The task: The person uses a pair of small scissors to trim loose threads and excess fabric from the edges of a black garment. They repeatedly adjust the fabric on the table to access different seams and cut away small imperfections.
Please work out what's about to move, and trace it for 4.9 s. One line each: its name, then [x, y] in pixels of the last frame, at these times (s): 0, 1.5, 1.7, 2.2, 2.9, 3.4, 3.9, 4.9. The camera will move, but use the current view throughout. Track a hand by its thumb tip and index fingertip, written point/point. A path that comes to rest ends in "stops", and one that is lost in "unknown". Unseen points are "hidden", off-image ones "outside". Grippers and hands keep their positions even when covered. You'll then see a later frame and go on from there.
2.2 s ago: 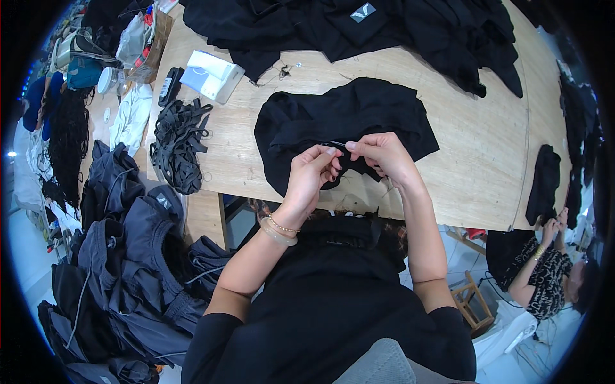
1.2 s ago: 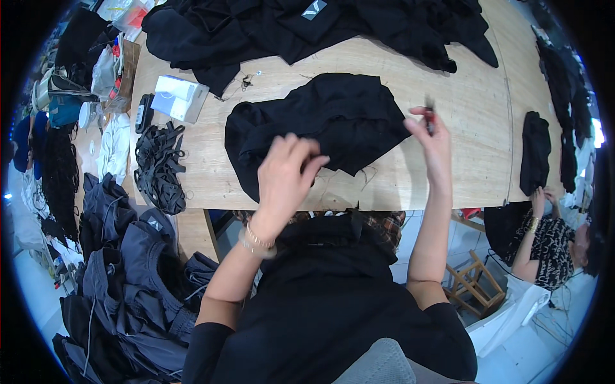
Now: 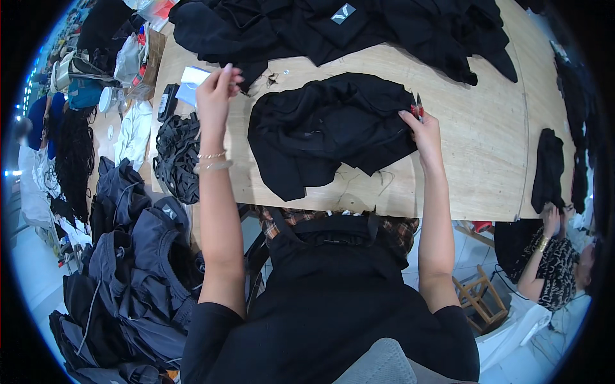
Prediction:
black shorts with logo patch: [329, 127] [349, 126] [350, 125] [333, 128] [337, 101] [235, 11] [325, 89] [344, 116]
small red-handled thread snips: [417, 108] [421, 105] [422, 104] [425, 106] [466, 39] hidden [463, 101] [434, 124]
left hand: [229, 67]/[239, 71] [291, 118]/[298, 111] [281, 118]/[288, 106] [246, 118]/[255, 110] [222, 62]/[214, 32] unknown
right hand: [402, 112]/[400, 113] [414, 107]/[412, 108] [416, 105]/[414, 108] [419, 111]/[409, 112] [454, 53]/[463, 52] outside [445, 97]/[447, 111] [414, 127]/[422, 130]

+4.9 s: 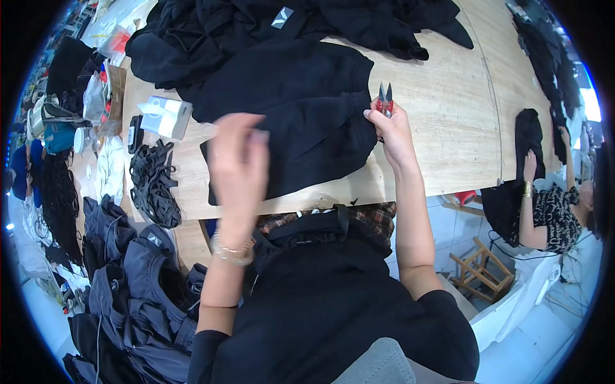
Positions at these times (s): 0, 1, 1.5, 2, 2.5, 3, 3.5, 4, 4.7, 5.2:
black shorts with logo patch: [293, 115] [286, 117] [285, 118] [278, 120] [281, 124] [281, 124] [281, 124] [284, 125] [274, 119] [266, 111]
small red-handled thread snips: [385, 104] [384, 114] [372, 124] [378, 108] [340, 111] [339, 111] [389, 110] [397, 128] [403, 104] [390, 97]
left hand: [259, 137]/[257, 122] [343, 120]/[343, 118] [343, 118]/[341, 117] [334, 108]/[336, 110] [272, 160]/[275, 152] [293, 162]/[294, 155] [325, 239]/[334, 220] [211, 174]/[211, 173] [182, 169]/[179, 151] [250, 149]/[240, 107]
right hand: [366, 111]/[374, 113] [382, 106]/[381, 120] [365, 130]/[381, 123] [371, 109]/[379, 111] [342, 103]/[335, 110] [342, 103]/[334, 110] [382, 103]/[373, 120] [377, 129]/[380, 137] [383, 103]/[386, 108] [263, 110]/[267, 106]

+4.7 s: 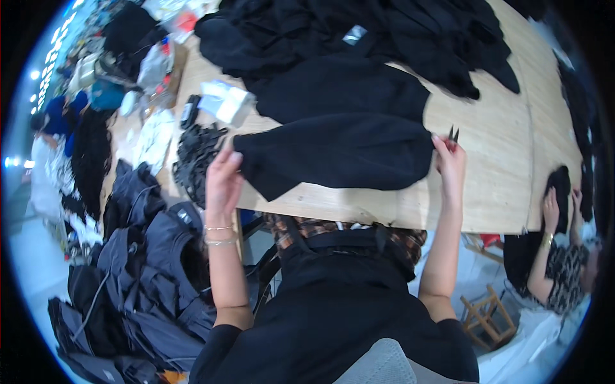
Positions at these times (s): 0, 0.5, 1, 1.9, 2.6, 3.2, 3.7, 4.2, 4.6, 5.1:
black shorts with logo patch: [336, 130] [335, 120] [342, 119] [343, 122] [345, 125] [341, 123] [340, 124] [340, 124] [340, 123] [344, 116]
small red-handled thread snips: [453, 140] [445, 132] [432, 118] [364, 152] [411, 123] [384, 127] [353, 139] [350, 142] [346, 143] [352, 150]
left hand: [238, 155]/[237, 137] [315, 151]/[312, 111] [288, 131]/[286, 151] [314, 148]/[318, 141] [302, 137]/[308, 138] [297, 132]/[306, 134] [300, 131]/[312, 136] [303, 130]/[313, 135] [306, 131]/[315, 134] [304, 140]/[327, 119]
right hand: [436, 136]/[436, 141] [335, 119]/[339, 116] [386, 143]/[393, 134] [337, 161]/[341, 155] [378, 114]/[379, 116] [366, 134]/[379, 127] [346, 153]/[359, 136] [344, 155]/[358, 136] [345, 155]/[351, 135] [343, 147]/[351, 132]

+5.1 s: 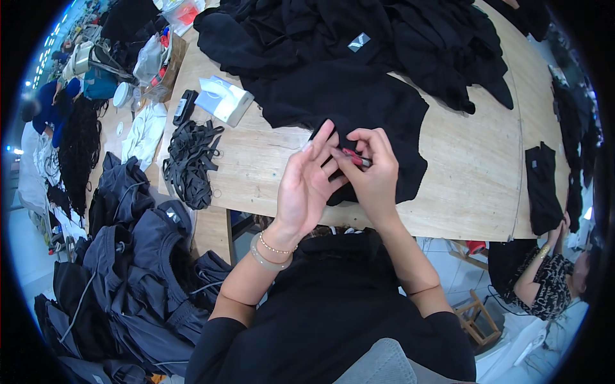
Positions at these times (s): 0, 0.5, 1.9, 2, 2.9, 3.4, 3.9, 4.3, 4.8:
small red-handled thread snips: [354, 157] [397, 132] [379, 138] [380, 135] [378, 143] [378, 142] [374, 145] [375, 144] [391, 131]
left hand: [309, 145]/[330, 124] [339, 143]/[339, 133] [357, 144]/[355, 134] [355, 142]/[352, 139] [350, 131]/[350, 132] [349, 136]/[349, 139] [349, 137]/[348, 140] [349, 137]/[349, 141] [332, 117]/[335, 124]
right hand: [345, 153]/[354, 139] [373, 139]/[366, 137] [349, 138]/[360, 138] [351, 136]/[363, 134] [367, 150]/[381, 140] [368, 150]/[382, 140] [364, 152]/[379, 144] [365, 150]/[375, 144] [368, 141]/[372, 135]

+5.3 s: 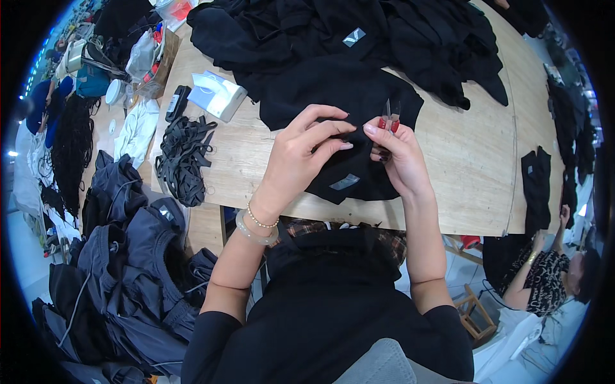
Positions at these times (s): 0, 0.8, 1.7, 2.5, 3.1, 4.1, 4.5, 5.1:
black shorts with logo patch: [350, 117] [349, 120] [348, 123] [346, 125] [346, 122] [336, 131] [354, 67] [374, 57]
small red-handled thread snips: [389, 121] [382, 139] [387, 139] [391, 133] [380, 134] [430, 168] [533, 113] [551, 110]
left hand: [337, 138]/[347, 129] [350, 132]/[352, 125] [327, 113]/[329, 120] [351, 151]/[358, 148] [338, 134]/[347, 131] [279, 175]/[278, 177] [149, 56]/[159, 44] [148, 52]/[161, 35]
right hand: [369, 126]/[367, 133] [372, 138]/[379, 140] [365, 151]/[368, 143] [374, 141]/[370, 131] [369, 146]/[380, 129] [413, 163]/[418, 172] [512, 92]/[509, 89] [534, 94]/[530, 79]

